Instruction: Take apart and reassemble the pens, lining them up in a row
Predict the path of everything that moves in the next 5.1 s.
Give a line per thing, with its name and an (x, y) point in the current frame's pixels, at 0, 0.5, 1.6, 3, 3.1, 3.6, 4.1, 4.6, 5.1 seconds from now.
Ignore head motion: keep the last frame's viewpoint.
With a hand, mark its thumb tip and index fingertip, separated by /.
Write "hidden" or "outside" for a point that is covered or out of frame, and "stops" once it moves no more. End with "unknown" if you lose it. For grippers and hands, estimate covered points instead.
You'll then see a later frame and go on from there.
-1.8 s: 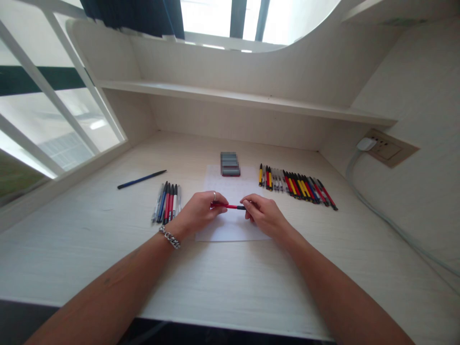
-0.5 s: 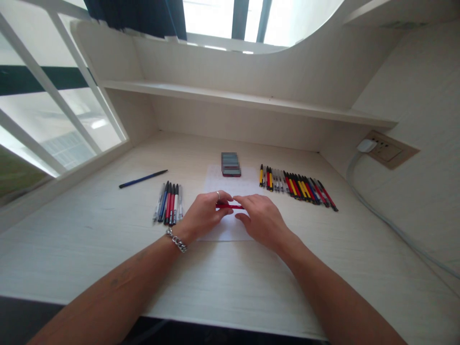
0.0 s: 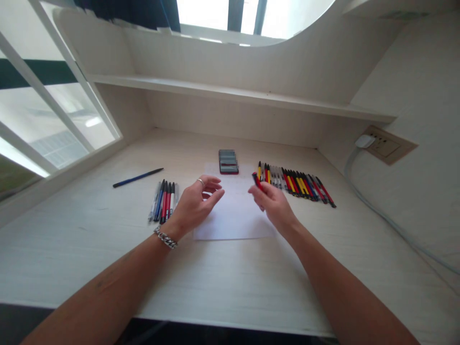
red pen with black grip: (260, 187) (284, 191) (269, 191) (224, 191) (224, 190) (230, 189) (228, 194) (227, 196) (234, 206)
left hand: (224, 192)/(221, 185) (216, 191)/(217, 189) (209, 205)/(208, 190) (204, 205)/(205, 195) (204, 206)/(205, 195) (219, 198)/(225, 190) (218, 200)/(222, 198) (216, 198)/(220, 195) (222, 203)/(224, 193)
right hand: (256, 187)/(251, 195) (302, 167)/(284, 196) (274, 175)/(256, 189) (212, 193)/(211, 197) (213, 193)/(212, 195) (222, 182)/(218, 194) (251, 180)/(243, 190) (245, 191)/(239, 202) (249, 211)/(243, 211)

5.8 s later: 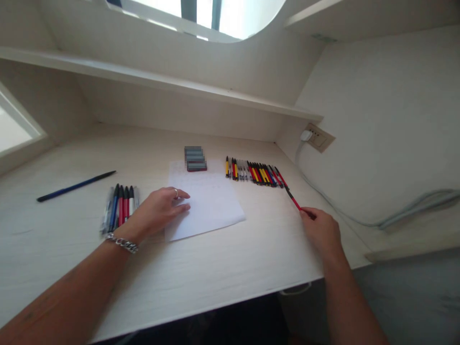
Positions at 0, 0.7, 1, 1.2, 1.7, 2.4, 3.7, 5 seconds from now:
blue pen barrel: (65, 191) (65, 191) (65, 191) (65, 191) (72, 185) (198, 194) (194, 200) (197, 196)
black pen grip and tip section: (104, 175) (104, 175) (104, 175) (104, 176) (102, 176) (214, 190) (220, 196) (214, 195)
left hand: (189, 206)/(190, 199) (185, 200)/(185, 195) (158, 184)/(162, 182) (127, 175)/(132, 172) (74, 187)/(73, 189) (192, 195)/(193, 195) (174, 190)/(179, 188) (193, 197)/(196, 200)
right hand: (303, 211)/(301, 208) (294, 208)/(298, 204) (224, 195)/(221, 195) (214, 199)/(210, 199) (215, 203)/(210, 204) (234, 186)/(231, 185) (220, 197)/(217, 194) (211, 192)/(208, 194)

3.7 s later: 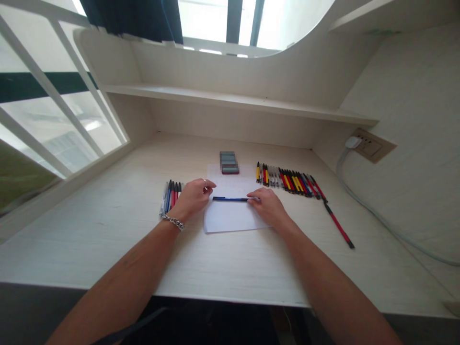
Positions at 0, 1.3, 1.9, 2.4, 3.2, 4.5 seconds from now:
blue pen barrel: (228, 199) (232, 195) (230, 193) (227, 195) (225, 191) (212, 192)
black pen grip and tip section: (251, 199) (246, 195) (246, 195) (245, 195) (242, 193) (246, 192)
left hand: (212, 189)/(216, 187) (228, 197)/(230, 200) (227, 196)/(228, 200) (227, 198)/(227, 201) (225, 195)/(232, 195) (216, 194)/(221, 196)
right hand: (251, 200)/(247, 197) (244, 194)/(241, 195) (241, 196)/(239, 192) (241, 197)/(241, 193) (236, 194)/(235, 192) (249, 193)/(247, 190)

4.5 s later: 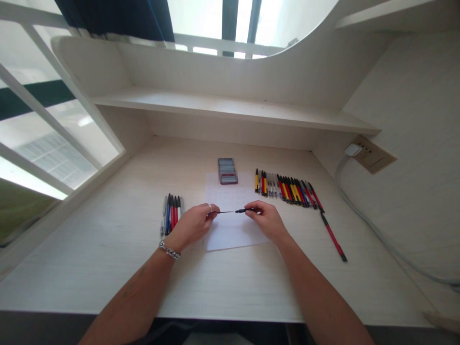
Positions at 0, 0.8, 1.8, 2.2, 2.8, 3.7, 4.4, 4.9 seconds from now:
blue pen barrel: (211, 214) (205, 211) (209, 212) (209, 212) (208, 211) (214, 211) (222, 215) (217, 211)
black pen grip and tip section: (244, 210) (235, 201) stops
thin ink refill: (224, 212) (216, 208) (219, 209) (221, 209) (220, 207) hidden hidden (235, 211)
right hand: (247, 212)/(245, 207) (238, 201)/(235, 198) (243, 205)/(240, 206) (238, 206)/(235, 206) (244, 206)/(241, 206) (231, 207)/(226, 211) (227, 214)/(224, 220) (241, 213)/(233, 212)

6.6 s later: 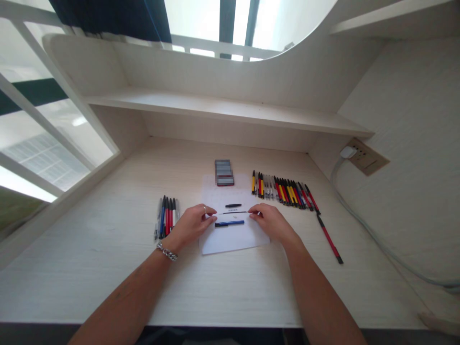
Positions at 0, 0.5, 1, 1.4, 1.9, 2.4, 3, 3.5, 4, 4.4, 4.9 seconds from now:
blue pen barrel: (229, 223) (228, 223) (218, 211) (220, 214) (220, 217) (220, 219) (217, 214) (214, 211) (216, 212) (221, 220) (214, 214)
thin ink refill: (236, 213) (234, 212) (234, 212) (234, 212) hidden hidden (235, 213) (241, 204) (238, 210) (232, 218) (229, 211)
left hand: (216, 218)/(218, 214) (209, 208)/(212, 205) (221, 218)/(222, 216) (221, 219)/(224, 217) (221, 222)/(227, 217) (222, 223)/(229, 219) (219, 217)/(224, 213) (216, 214)/(221, 208) (216, 216)/(223, 210) (220, 223)/(229, 219) (215, 217)/(221, 213)
right hand: (251, 215)/(247, 214) (243, 222)/(239, 220) (238, 215)/(235, 212) (237, 213)/(234, 214) (235, 214)/(231, 213) (231, 215)/(229, 212) (241, 213)/(240, 213) (250, 206)/(246, 205) (248, 209)/(242, 210) (235, 217)/(231, 217) (238, 210)/(236, 208)

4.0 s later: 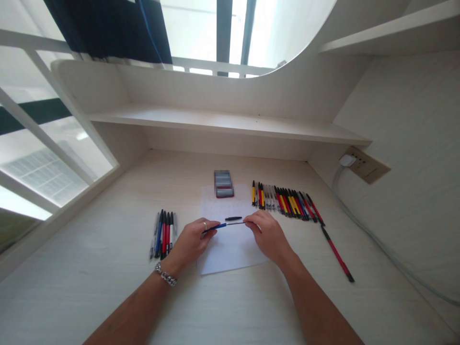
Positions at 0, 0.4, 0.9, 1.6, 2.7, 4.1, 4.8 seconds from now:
blue pen barrel: (215, 227) (221, 235) (213, 229) (213, 228) (214, 229) (214, 230) (211, 227)
black pen grip and tip section: (234, 218) (234, 218) (234, 218) (234, 218) (234, 218) (234, 220) (246, 218)
thin ink refill: (238, 223) (232, 233) (229, 224) (229, 223) (230, 225) (229, 226) (227, 222)
small metal spring: (233, 223) (233, 223) (236, 224) (243, 218) (241, 221) hidden hidden
left hand: (215, 231)/(223, 224) (220, 239)/(229, 234) (215, 232)/(220, 227) (214, 231)/(220, 226) (214, 233)/(221, 228) (215, 233)/(221, 228) (212, 230)/(217, 225)
right hand: (249, 222)/(243, 223) (235, 231)/(231, 232) (239, 224)/(236, 221) (249, 219)/(245, 219) (248, 221)/(243, 222) (240, 222)/(237, 216) (253, 219)/(248, 217)

